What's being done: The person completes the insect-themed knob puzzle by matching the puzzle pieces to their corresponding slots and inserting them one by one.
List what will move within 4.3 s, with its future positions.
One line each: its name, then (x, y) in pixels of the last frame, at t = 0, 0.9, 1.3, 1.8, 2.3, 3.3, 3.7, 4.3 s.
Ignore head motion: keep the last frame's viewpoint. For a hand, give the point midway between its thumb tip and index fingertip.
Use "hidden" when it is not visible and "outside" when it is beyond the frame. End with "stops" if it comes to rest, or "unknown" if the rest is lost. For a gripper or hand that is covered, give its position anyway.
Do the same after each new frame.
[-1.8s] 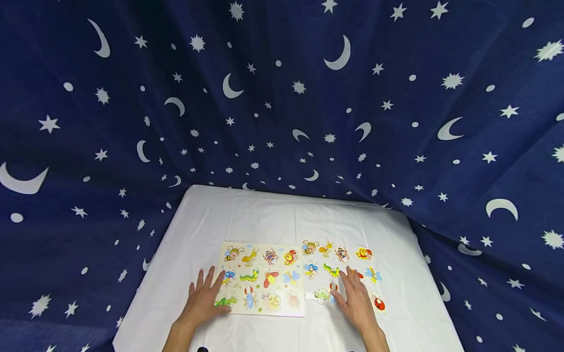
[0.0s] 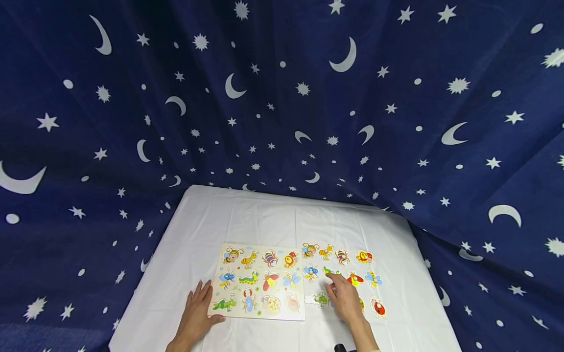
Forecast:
bee puzzle piece: (310, 250) (310, 250) (310, 250) (310, 250) (308, 250) (308, 251) (307, 248) (298, 247)
right hand: (332, 284) (321, 268) (318, 259) (316, 252) (317, 251) (315, 254) (315, 252) (307, 249)

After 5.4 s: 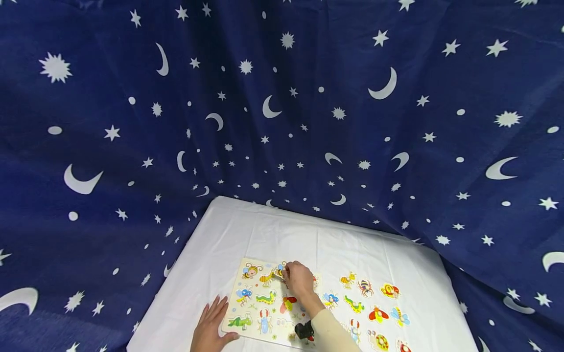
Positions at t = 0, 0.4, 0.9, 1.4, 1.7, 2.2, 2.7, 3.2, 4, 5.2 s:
bee puzzle piece: (281, 271) (263, 274) (251, 276) (248, 274) (248, 272) (246, 271) (247, 270) stops
right hand: (289, 274) (272, 281) (264, 283) (258, 281) (258, 280) (256, 277) (256, 276) (256, 277) (256, 277) (319, 271)

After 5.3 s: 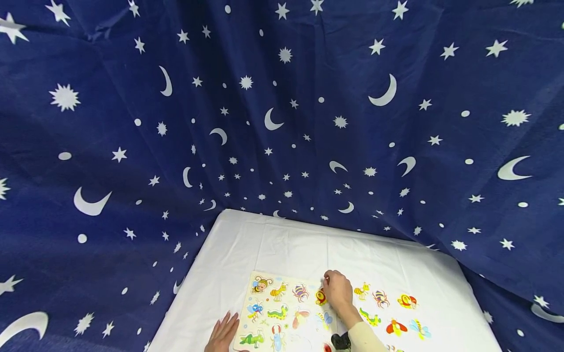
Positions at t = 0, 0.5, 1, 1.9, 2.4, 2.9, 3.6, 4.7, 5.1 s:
yellow ant puzzle piece: (361, 290) (361, 290) (361, 290) (359, 291) (353, 289) (334, 279) (309, 278) (275, 291) (275, 292)
right hand: (332, 283) (355, 284) (369, 286) (370, 294) (364, 291) (343, 281) (317, 279) (285, 293) (285, 295)

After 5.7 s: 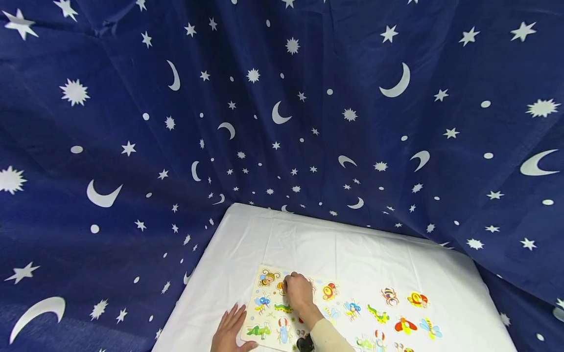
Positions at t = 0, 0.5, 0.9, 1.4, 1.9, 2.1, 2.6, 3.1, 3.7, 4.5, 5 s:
right hand: (291, 289) (290, 288) (290, 288) (289, 289) (289, 289) (288, 290) (293, 293) (318, 288) (365, 290) (400, 298) (402, 301)

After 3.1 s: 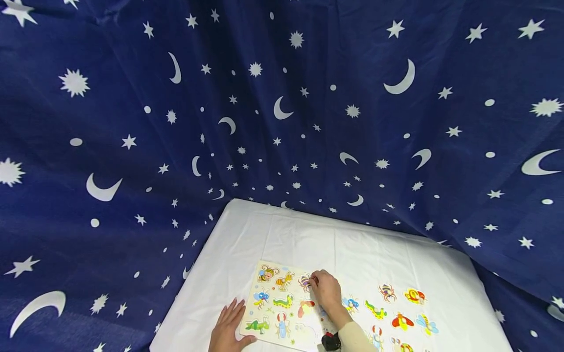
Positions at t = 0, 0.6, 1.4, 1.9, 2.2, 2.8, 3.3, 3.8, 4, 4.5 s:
striped spider puzzle piece: (387, 292) (387, 292) (386, 290) (386, 291) (385, 290) (382, 290) (368, 283) (348, 279) (337, 278) (316, 281)
right hand: (317, 284) (364, 286) (398, 295) (399, 297) (399, 298) (394, 295) (381, 287) (358, 281) (347, 280) (323, 282)

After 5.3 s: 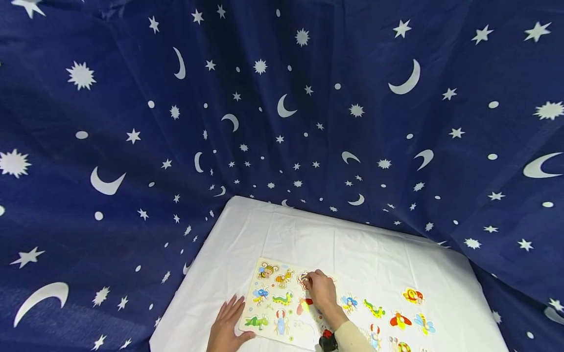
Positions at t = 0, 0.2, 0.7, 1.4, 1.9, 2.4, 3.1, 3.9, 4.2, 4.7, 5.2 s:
red and yellow bug puzzle piece: (413, 296) (413, 296) (413, 296) (413, 296) (413, 296) (413, 296) (413, 296) (411, 297) (409, 298) (398, 297) (366, 277)
right hand: (312, 284) (312, 283) (311, 284) (312, 284) (330, 286) (362, 281) (421, 299) (426, 303) (424, 304) (415, 302) (379, 280)

